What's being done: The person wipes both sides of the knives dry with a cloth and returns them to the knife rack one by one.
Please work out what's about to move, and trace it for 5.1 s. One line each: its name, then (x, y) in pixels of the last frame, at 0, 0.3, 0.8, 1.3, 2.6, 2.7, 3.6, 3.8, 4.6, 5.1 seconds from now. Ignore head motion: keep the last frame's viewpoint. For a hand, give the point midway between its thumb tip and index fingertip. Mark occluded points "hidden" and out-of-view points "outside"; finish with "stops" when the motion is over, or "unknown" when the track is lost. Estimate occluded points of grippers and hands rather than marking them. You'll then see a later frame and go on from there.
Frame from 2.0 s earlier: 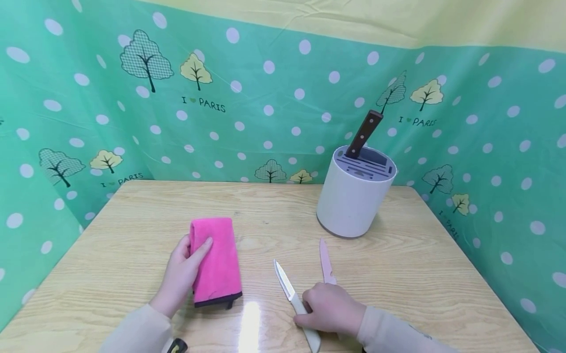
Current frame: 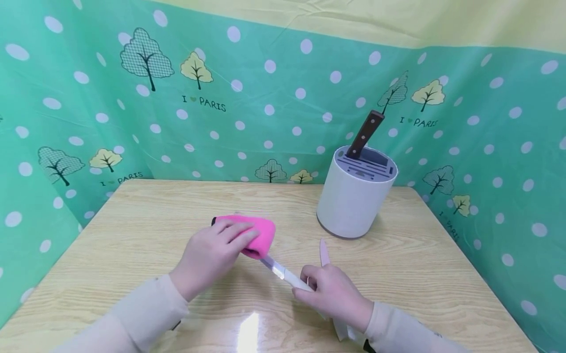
pink cloth with black trim: (252, 233) (255, 236) (261, 237) (261, 238) (259, 229) (259, 228) (240, 218) (236, 216) stops
small white-handled knife: (287, 276) (287, 275) (289, 277) (294, 271) (296, 262) stops
left hand: (247, 237) (256, 248) (264, 258) (266, 262) (266, 255) (265, 254) (246, 237) (241, 235) stops
right hand: (295, 295) (294, 295) (291, 290) (289, 281) (286, 272) (286, 272) (293, 273) stops

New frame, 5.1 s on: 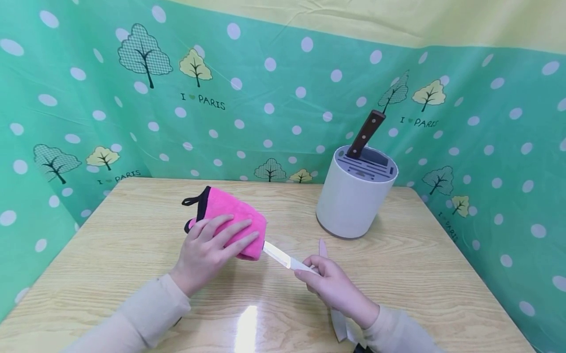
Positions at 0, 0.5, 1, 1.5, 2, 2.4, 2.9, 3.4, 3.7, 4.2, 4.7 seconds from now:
pink cloth with black trim: (233, 218) (233, 218) (239, 222) (247, 227) (256, 232) (259, 234) (252, 231) (237, 225) (232, 223) stops
left hand: (241, 235) (241, 234) (246, 239) (255, 247) (264, 254) (266, 257) (256, 253) (244, 244) (238, 241) stops

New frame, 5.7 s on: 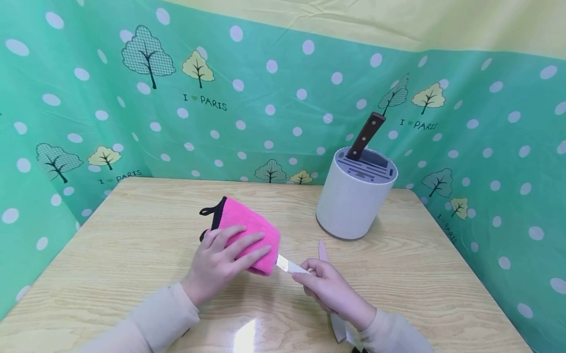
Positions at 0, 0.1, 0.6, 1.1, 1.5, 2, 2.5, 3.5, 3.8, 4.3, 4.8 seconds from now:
pink cloth with black trim: (249, 229) (251, 231) (259, 238) (254, 233) (245, 228) (239, 226) (232, 231) (250, 249) (253, 252) (257, 255) (263, 264)
small white-handled knife: (289, 267) (289, 267) (292, 269) (291, 267) (292, 267) (294, 265) (295, 259) (283, 252) stops
left hand: (255, 249) (257, 251) (265, 260) (258, 254) (250, 247) (241, 243) (219, 225) (231, 226) (233, 227) (236, 230) (248, 239)
right hand: (291, 281) (291, 281) (289, 282) (292, 282) (295, 281) (298, 281) (299, 276) (285, 268) stops

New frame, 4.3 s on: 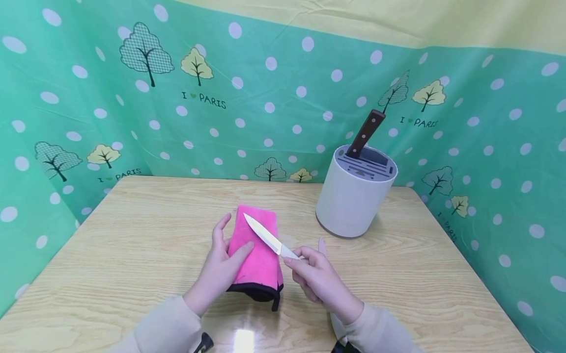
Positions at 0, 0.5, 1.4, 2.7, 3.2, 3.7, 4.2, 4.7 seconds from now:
pink cloth with black trim: (256, 253) (262, 262) (259, 258) (249, 251) (254, 255) (260, 261) stops
left hand: (235, 228) (247, 237) (242, 232) (233, 226) (238, 230) (243, 234) (248, 240) (247, 238)

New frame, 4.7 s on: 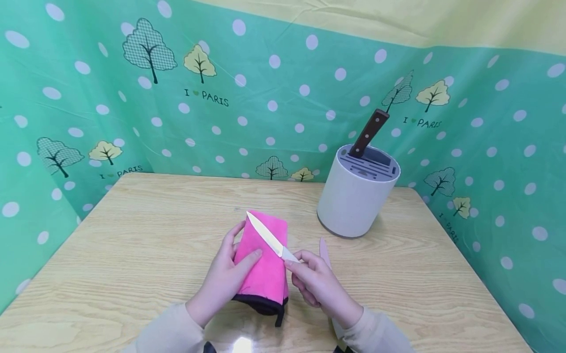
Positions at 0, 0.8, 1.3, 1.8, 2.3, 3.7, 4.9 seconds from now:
pink cloth with black trim: (264, 264) (251, 254) (246, 247) (240, 237) (245, 241) (260, 242) (260, 247)
small white-handled knife: (283, 252) (286, 256) (287, 258) (289, 256) (292, 241) (280, 238) (276, 240)
left hand: (249, 236) (235, 229) (226, 225) (221, 218) (229, 221) (248, 225) (257, 235)
right hand: (282, 269) (285, 274) (284, 274) (285, 267) (289, 249) (275, 239) (270, 242)

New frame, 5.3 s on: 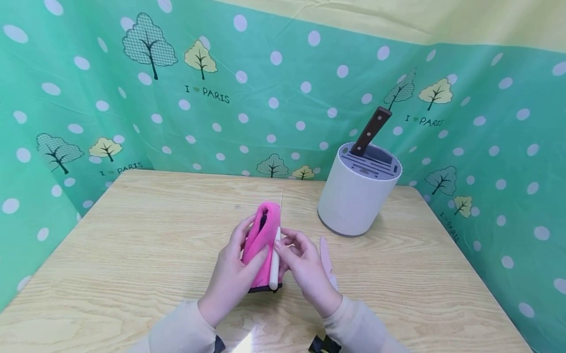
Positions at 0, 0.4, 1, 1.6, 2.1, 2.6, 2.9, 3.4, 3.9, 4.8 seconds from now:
pink cloth with black trim: (262, 245) (263, 246) (266, 251) (268, 259) (271, 263) (269, 260) (267, 259) (266, 252) stops
small white-handled knife: (278, 236) (279, 234) (285, 227) (290, 220) (295, 217) (290, 221) (288, 225) (282, 230) stops
left hand: (259, 234) (260, 235) (262, 240) (265, 246) (268, 250) (266, 247) (265, 245) (261, 238) (258, 233) (262, 238)
right hand: (272, 239) (274, 235) (282, 228) (288, 219) (292, 217) (288, 222) (284, 225) (278, 231) (273, 237) (277, 231)

